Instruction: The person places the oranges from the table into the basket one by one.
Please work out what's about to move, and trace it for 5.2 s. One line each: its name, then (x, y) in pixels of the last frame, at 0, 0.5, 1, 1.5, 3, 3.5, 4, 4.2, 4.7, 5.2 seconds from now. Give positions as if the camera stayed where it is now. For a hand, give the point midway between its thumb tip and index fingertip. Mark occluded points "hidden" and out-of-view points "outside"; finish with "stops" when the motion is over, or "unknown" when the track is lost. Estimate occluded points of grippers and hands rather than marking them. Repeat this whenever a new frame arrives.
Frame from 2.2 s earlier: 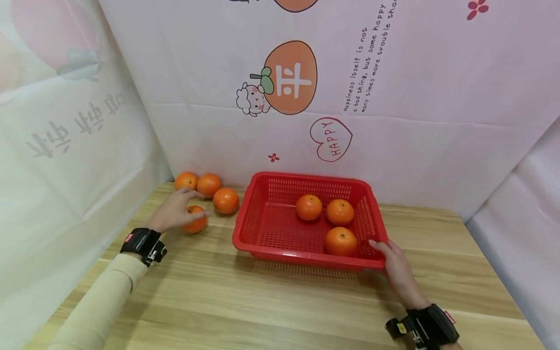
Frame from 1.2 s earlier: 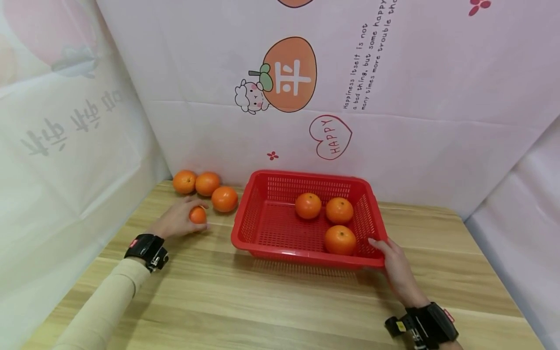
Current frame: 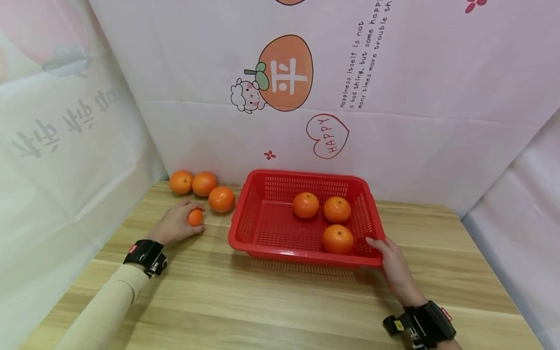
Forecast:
orange: (193, 218) (192, 218) (193, 216) (196, 214) (227, 209) (246, 206) (255, 202) (262, 200) (280, 198) (292, 202)
left hand: (210, 219) (208, 219) (209, 217) (212, 215) (246, 210) (263, 209) (274, 207) (280, 206) (297, 204) (308, 208)

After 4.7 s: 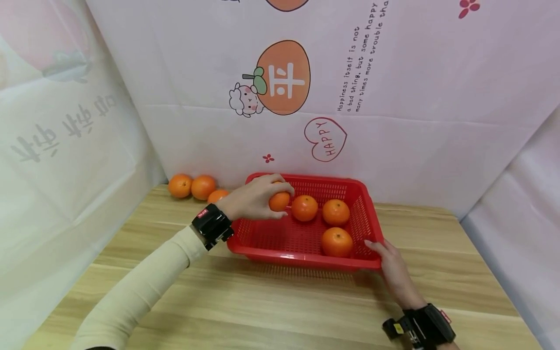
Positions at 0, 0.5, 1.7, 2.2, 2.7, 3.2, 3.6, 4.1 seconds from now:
orange: (278, 200) (290, 204) (304, 223) (305, 232) (307, 235) stops
left hand: (295, 207) (306, 211) (319, 232) (319, 243) (321, 244) stops

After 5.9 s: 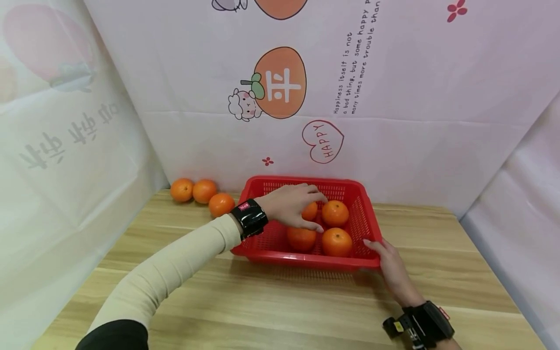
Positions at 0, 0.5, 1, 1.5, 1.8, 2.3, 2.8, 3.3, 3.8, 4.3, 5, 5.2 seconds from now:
left hand: (330, 218) (316, 201) (283, 186) (255, 174) (244, 178) (240, 193) (240, 201) stops

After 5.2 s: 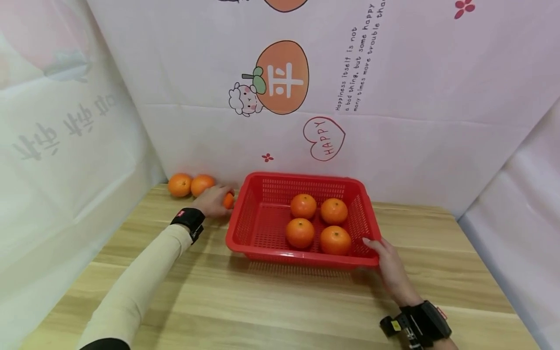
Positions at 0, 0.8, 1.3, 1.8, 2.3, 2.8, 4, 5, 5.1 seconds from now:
orange: (226, 200) (226, 201) (223, 198) (222, 195) (219, 192) (215, 188) (229, 178) (256, 181) (258, 180)
left hand: (241, 201) (240, 203) (236, 201) (235, 198) (233, 195) (229, 190) (247, 182) (273, 185) (276, 186)

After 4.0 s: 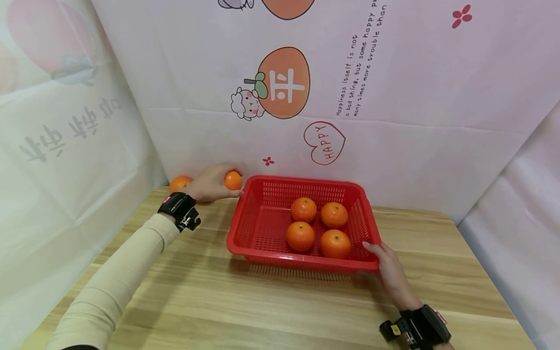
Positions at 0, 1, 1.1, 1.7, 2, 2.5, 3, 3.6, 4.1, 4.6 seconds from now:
orange: (230, 181) (257, 183) (259, 183) (272, 187) (277, 191) (282, 196) (286, 201) (283, 206) (283, 211) (283, 211)
left hand: (248, 185) (274, 188) (277, 188) (288, 193) (291, 197) (296, 202) (299, 207) stops

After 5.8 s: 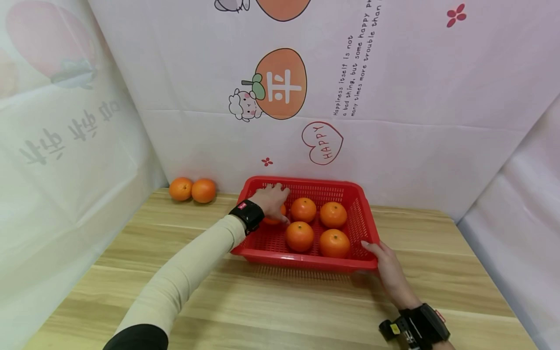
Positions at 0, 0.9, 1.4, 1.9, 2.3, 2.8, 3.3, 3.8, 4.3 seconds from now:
left hand: (295, 207) (293, 199) (284, 187) (270, 179) (248, 174) (227, 176) (220, 178) (221, 182) (223, 188)

